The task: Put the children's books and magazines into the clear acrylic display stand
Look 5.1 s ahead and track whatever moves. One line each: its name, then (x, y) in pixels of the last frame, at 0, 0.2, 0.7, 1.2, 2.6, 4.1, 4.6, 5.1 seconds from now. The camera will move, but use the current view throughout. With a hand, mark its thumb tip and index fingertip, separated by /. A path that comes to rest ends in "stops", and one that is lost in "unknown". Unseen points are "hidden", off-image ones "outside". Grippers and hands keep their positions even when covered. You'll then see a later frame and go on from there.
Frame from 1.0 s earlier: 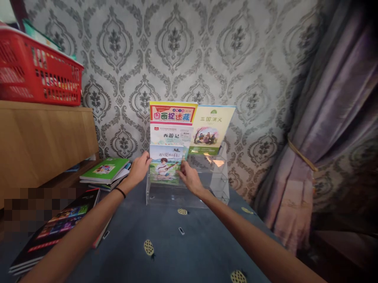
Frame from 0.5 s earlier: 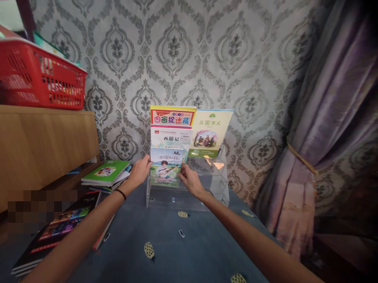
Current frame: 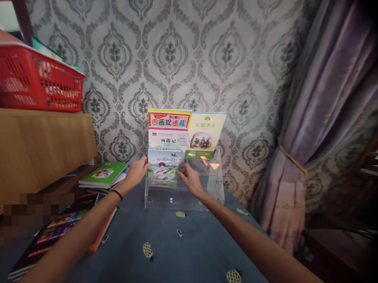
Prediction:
red and black folk culture magazine with a mask cover: (60, 228) (60, 228) (60, 228) (60, 228) (64, 239) (153, 264) (151, 260) (150, 267)
left hand: (148, 164)/(148, 165) (148, 164)/(147, 163) (149, 158)/(149, 152) (149, 157)/(151, 153) (83, 232)/(84, 215) (112, 280)/(128, 261) stops
right hand: (179, 172)/(179, 170) (180, 169)/(181, 165) (178, 162)/(183, 150) (178, 162)/(182, 150) (121, 245)/(113, 230) (123, 266)/(119, 250) (111, 272)/(109, 249) (140, 234)/(139, 221)

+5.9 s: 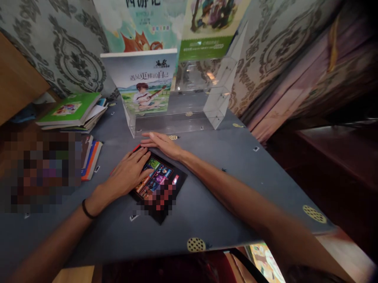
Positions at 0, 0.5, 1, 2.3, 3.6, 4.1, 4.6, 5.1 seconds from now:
red and black folk culture magazine with a mask cover: (155, 182) (151, 181) (150, 180) (144, 163) (141, 192) (141, 190) stops
left hand: (154, 168)/(151, 154) (165, 174)/(165, 160) (184, 213)/(188, 183) unknown
right hand: (147, 133)/(140, 135) (146, 133)/(139, 137) (145, 133)/(139, 139) (156, 126)/(144, 133) (123, 181)/(119, 168) (140, 178)/(136, 161) (161, 149)/(155, 146) (163, 152)/(157, 149)

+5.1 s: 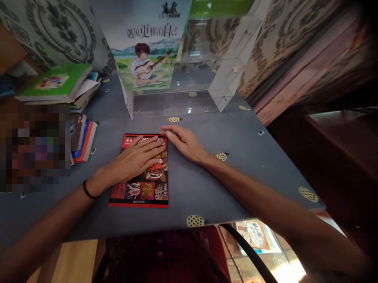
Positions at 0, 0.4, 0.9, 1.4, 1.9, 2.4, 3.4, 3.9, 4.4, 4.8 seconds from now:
red and black folk culture magazine with a mask cover: (142, 169) (143, 170) (142, 169) (142, 172) (146, 155) (141, 107) (141, 120) (137, 130) (139, 141) (132, 118)
left hand: (158, 160)/(166, 149) (160, 188)/(174, 181) (131, 162)/(132, 146) (124, 145)/(126, 140) (121, 126)/(126, 123) (114, 75)/(110, 73) (104, 93)/(126, 100) (88, 81)/(115, 92) (99, 121)/(118, 122) (92, 113)/(109, 125)
right hand: (165, 133)/(158, 130) (163, 137)/(157, 131) (152, 159)/(150, 140) (149, 166)/(150, 143) (163, 130)/(160, 121) (157, 52)/(153, 81) (164, 59)/(157, 91) (160, 71)/(157, 96) (169, 129)/(167, 138) (165, 108)/(166, 121)

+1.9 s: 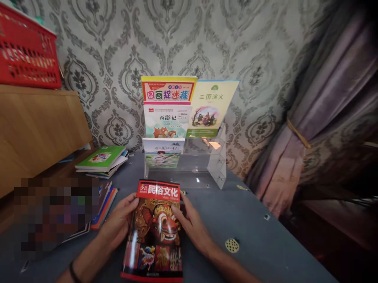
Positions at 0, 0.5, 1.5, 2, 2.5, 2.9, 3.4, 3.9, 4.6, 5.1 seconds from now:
red and black folk culture magazine with a mask cover: (156, 229) (158, 186) (159, 198) (156, 205) (155, 213) (153, 195) (159, 183) (168, 146) (167, 147) (163, 151)
left hand: (144, 200)/(146, 195) (146, 166)/(144, 164) (142, 180)/(150, 180) (137, 174)/(145, 177) (134, 195)/(141, 195) (132, 190)/(136, 197) (140, 180)/(142, 183) (147, 148)/(150, 145) (148, 146)/(149, 149) (148, 152)/(147, 151)
right hand: (172, 206)/(169, 196) (171, 163)/(167, 171) (175, 172)/(170, 181) (173, 177)/(170, 184) (177, 207)/(175, 214) (174, 193)/(174, 199) (178, 184)/(178, 189) (187, 147)/(181, 143) (183, 148)/(178, 147) (181, 152)/(177, 145)

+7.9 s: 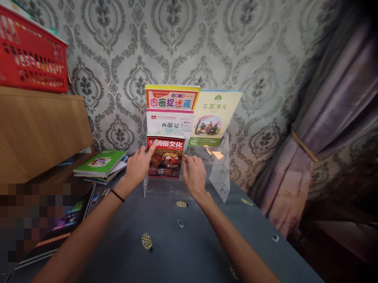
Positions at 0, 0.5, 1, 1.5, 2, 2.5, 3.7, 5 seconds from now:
red and black folk culture magazine with a mask cover: (165, 157) (161, 158) (157, 158) (156, 160) (156, 159) (156, 160) (164, 157) (164, 158)
left hand: (147, 156)/(156, 141) (143, 162)/(155, 145) (140, 158)/(147, 146) (132, 154)/(142, 148) (136, 157)/(148, 149) (138, 157)/(148, 150) (147, 148)/(145, 157) (147, 152)/(146, 155)
right hand: (185, 161)/(181, 157) (167, 153)/(163, 144) (164, 156)/(162, 148) (163, 160)/(161, 153) (165, 160)/(161, 154) (165, 161)/(160, 155) (175, 155)/(179, 163) (178, 159)/(179, 161)

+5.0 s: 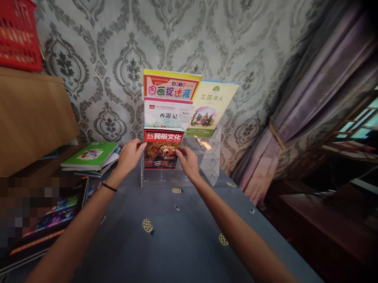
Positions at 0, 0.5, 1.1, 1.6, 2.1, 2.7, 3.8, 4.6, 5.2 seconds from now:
black magazine with an orange spine: (50, 220) (50, 220) (50, 220) (53, 218) (62, 244) (95, 256) (146, 254) (142, 249) (141, 249)
left hand: (145, 143)/(143, 147) (145, 144)/(143, 147) (107, 183)/(105, 177) (52, 215)/(47, 203) (75, 241)/(73, 216) (98, 255)/(91, 229) (136, 230)/(145, 219) (120, 210)/(126, 205) (120, 206)/(125, 209)
right hand: (175, 150)/(175, 151) (177, 151)/(175, 152) (166, 188)/(163, 186) (159, 203)/(154, 203) (158, 206)/(153, 206) (158, 207)/(153, 208) (151, 222)/(142, 211) (138, 247)/(128, 232) outside/(92, 276)

